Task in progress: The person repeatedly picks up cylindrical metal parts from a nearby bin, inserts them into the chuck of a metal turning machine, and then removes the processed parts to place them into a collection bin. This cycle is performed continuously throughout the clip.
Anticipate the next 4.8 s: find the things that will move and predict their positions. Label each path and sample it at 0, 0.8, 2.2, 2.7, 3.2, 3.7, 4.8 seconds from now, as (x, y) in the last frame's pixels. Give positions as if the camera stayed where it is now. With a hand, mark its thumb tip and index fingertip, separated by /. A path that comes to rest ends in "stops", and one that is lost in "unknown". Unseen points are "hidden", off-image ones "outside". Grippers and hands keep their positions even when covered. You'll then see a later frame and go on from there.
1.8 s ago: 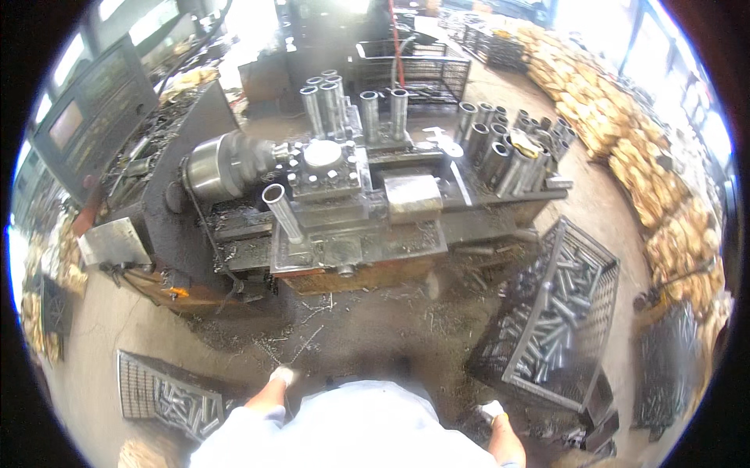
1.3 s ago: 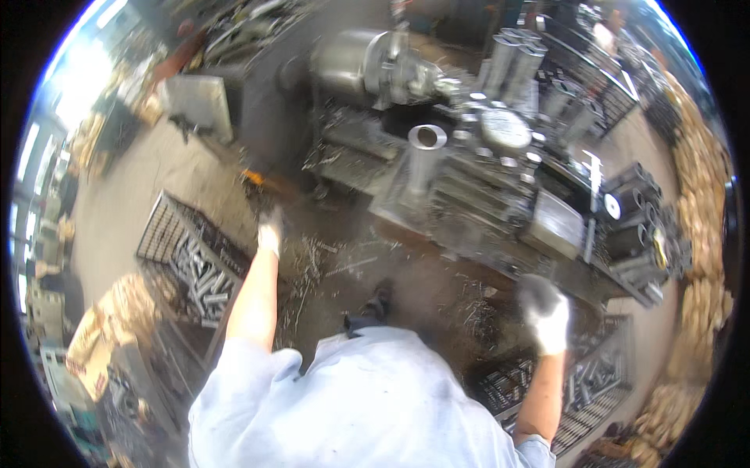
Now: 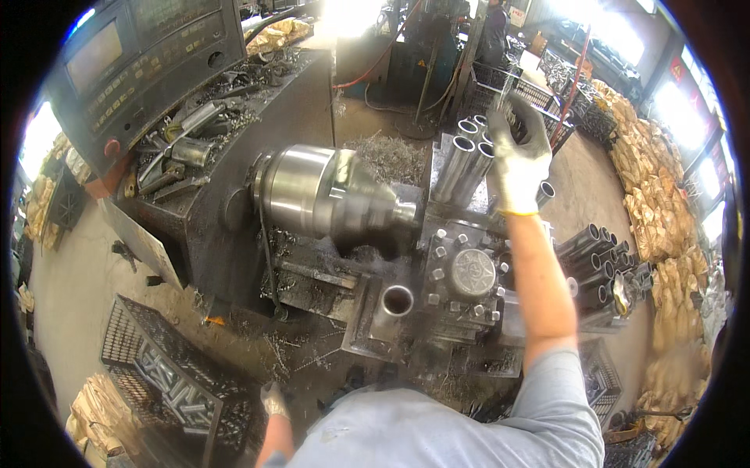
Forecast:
flared steel tube: (393, 310) (393, 310) (393, 310) (360, 288) (331, 316) (436, 356) (404, 207)
flared steel tube: (404, 213) (394, 205) (429, 370) (447, 355) stops
steel split sleeve half: hidden hidden (367, 338) (367, 338) (350, 311) (483, 331) hidden
steel split sleeve half: hidden hidden (332, 345) (340, 279) (319, 313) hidden hidden
left hand: (276, 380)/(275, 380) (338, 158)/(335, 144) (343, 328)/(337, 304) (349, 263)/(349, 253) (302, 282)/(340, 285) (404, 207)/(404, 200) (196, 323)/(207, 327)
right hand: (487, 113)/(498, 94) (416, 239)/(408, 235) (401, 368)/(410, 350) (384, 377)/(388, 363) (346, 335)/(370, 319) (430, 401)/(439, 307) (411, 229)/(415, 218)

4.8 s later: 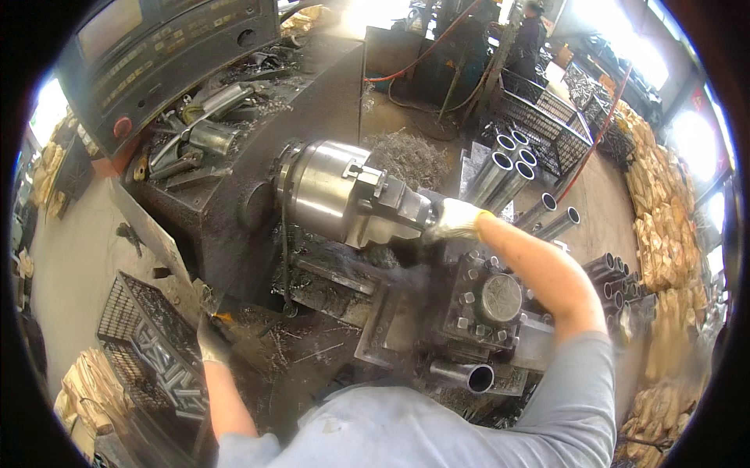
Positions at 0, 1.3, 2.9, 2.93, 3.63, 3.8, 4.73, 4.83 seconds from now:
flared steel tube: (462, 374) (462, 374) (462, 374) (462, 374) (462, 374) (462, 374) outside outside
left hand: (201, 313)/(211, 317) (214, 311)/(221, 316) (291, 353)/(289, 343) (282, 352)/(278, 342) (177, 116)/(171, 99) (213, 274)/(208, 263) outside outside
right hand: (437, 240)/(440, 228) (445, 236)/(446, 207) (433, 239)/(439, 219) (432, 237)/(440, 219) (519, 411)/(526, 390) (493, 402)/(510, 379) outside outside

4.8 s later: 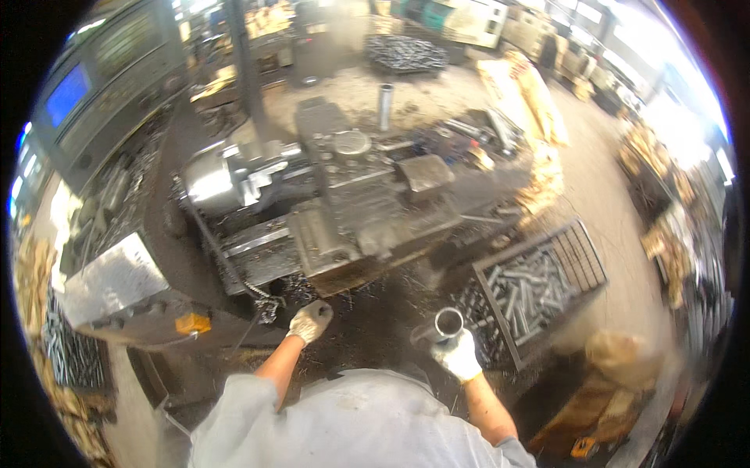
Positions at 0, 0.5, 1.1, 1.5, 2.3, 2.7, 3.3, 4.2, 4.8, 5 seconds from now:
flared steel tube: (443, 328) (385, 206) (382, 209) (382, 209) (382, 209) (382, 209) (382, 209) (382, 209) (362, 239) (291, 267)
flared steel tube: (289, 152) (289, 152) (289, 152) (296, 159) (347, 59) (306, 230) (318, 236) (445, 303) hidden hidden
steel split sleeve half: hidden hidden hidden hidden (363, 80) (331, 251) (330, 246) stops
steel split sleeve half: hidden hidden hidden hidden (355, 83) (317, 261) (310, 246) (301, 268) (315, 279) (288, 276)
left hand: (330, 314)/(327, 312) (198, 359)/(190, 365) (234, 233)/(216, 224) (237, 179)/(216, 161) (231, 180)/(209, 162) (297, 203)/(305, 201) (321, 230)/(319, 224) (277, 243)/(303, 242) (290, 248)/(324, 251) (281, 248)/(298, 248)
right hand: (422, 339)/(432, 329) (379, 236)/(382, 219) (374, 128)/(365, 116) (311, 168)/(313, 160) (352, 91)/(361, 67) (316, 274)/(318, 242) (335, 275)/(349, 235) (461, 327)/(467, 313) (351, 248)/(347, 225) (331, 260)/(331, 239)

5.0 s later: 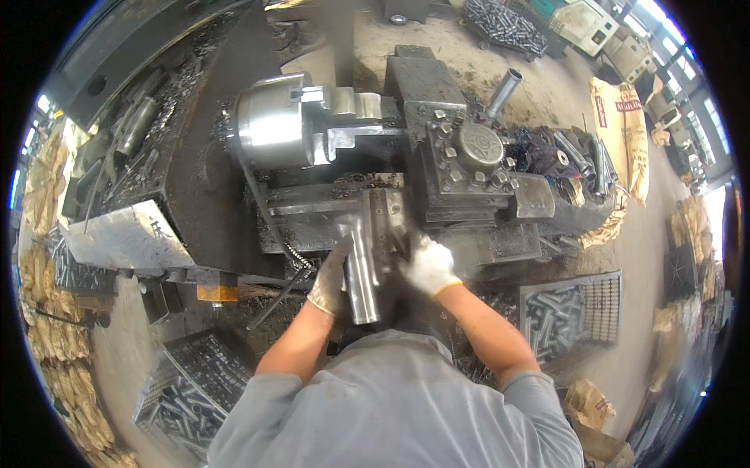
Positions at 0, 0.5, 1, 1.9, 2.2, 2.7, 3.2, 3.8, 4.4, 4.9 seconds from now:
flared steel tube: (359, 271) (369, 140) (397, 112) (384, 115) (384, 115) (384, 115) hidden hidden hidden hidden
steel split sleeve half: (398, 238) (382, 163) hidden hidden hidden hidden hidden hidden hidden hidden
steel split sleeve half: (348, 271) (362, 170) hidden hidden hidden hidden hidden hidden hidden hidden
left hand: (348, 236)/(367, 240) (320, 128)/(348, 111) (342, 160)/(340, 141) (214, 308)/(216, 308) (200, 175)/(179, 147) (256, 105)/(232, 82) outside (546, 452)/(541, 450) outside (219, 459)/(210, 453)
right hand: (399, 259)/(405, 233) (362, 193)/(378, 150) (417, 131)/(409, 112) (447, 97)/(436, 73) (449, 242)/(438, 226) (420, 278)/(409, 265) (323, 402)/(315, 397) outside/(331, 465) (221, 438)/(220, 431) (215, 396)/(223, 387)

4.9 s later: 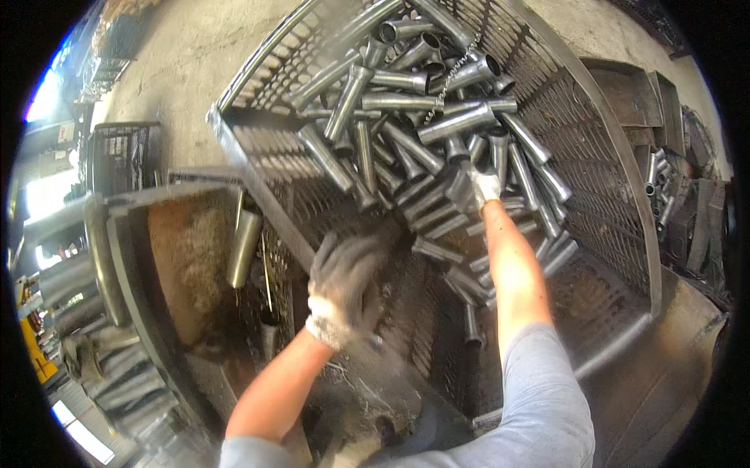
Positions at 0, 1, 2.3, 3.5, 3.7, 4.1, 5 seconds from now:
flared steel tube: outside outside outside (207, 451) (202, 451) outside outside
flared steel tube: hidden (376, 453) outside stops
left hand: (364, 283)/(379, 256) (328, 466)/(342, 447) outside outside outside outside outside
right hand: (461, 163)/(470, 177) outside/(383, 444) outside/(215, 466) (211, 456)/(206, 447) (204, 455)/(192, 443) outside outside

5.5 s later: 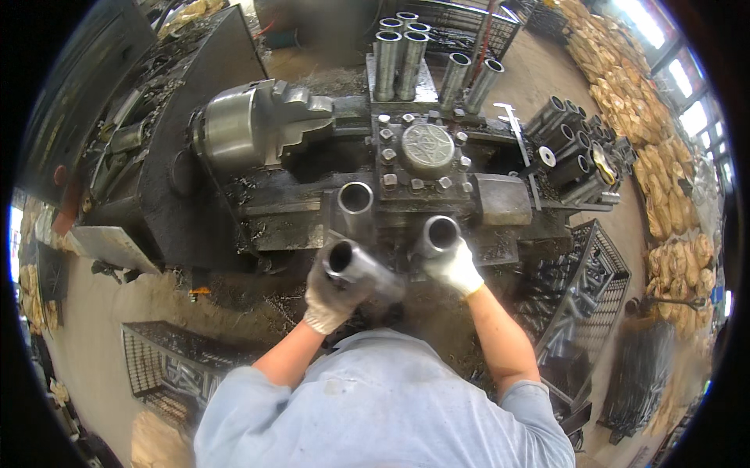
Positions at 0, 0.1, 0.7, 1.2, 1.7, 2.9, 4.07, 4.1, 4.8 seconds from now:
flared steel tube: (361, 269) (334, 283) (282, 261) (332, 104) (351, 127) (349, 116) hidden hidden hidden
flared steel tube: (436, 239) (436, 239) (436, 239) (436, 239) (436, 239) (436, 239) outside outside outside
steel split sleeve half: (343, 251) (343, 251) (309, 249) (350, 96) hidden hidden hidden hidden hidden
steel split sleeve half: (346, 281) (307, 274) (269, 263) (355, 113) hidden hidden hidden hidden hidden
left hand: (371, 274)/(345, 242) (317, 269)/(313, 248) (239, 243)/(275, 226) (266, 239)/(270, 226) (215, 313)/(223, 306) (103, 134)/(79, 124) outside outside outside/(519, 465)
right hand: (421, 259)/(429, 236) (428, 269)/(431, 248) (317, 265)/(325, 248) (385, 117)/(364, 82) (366, 139)/(358, 115) (530, 229)/(536, 216) (330, 465)/(310, 453) outside/(314, 464) outside

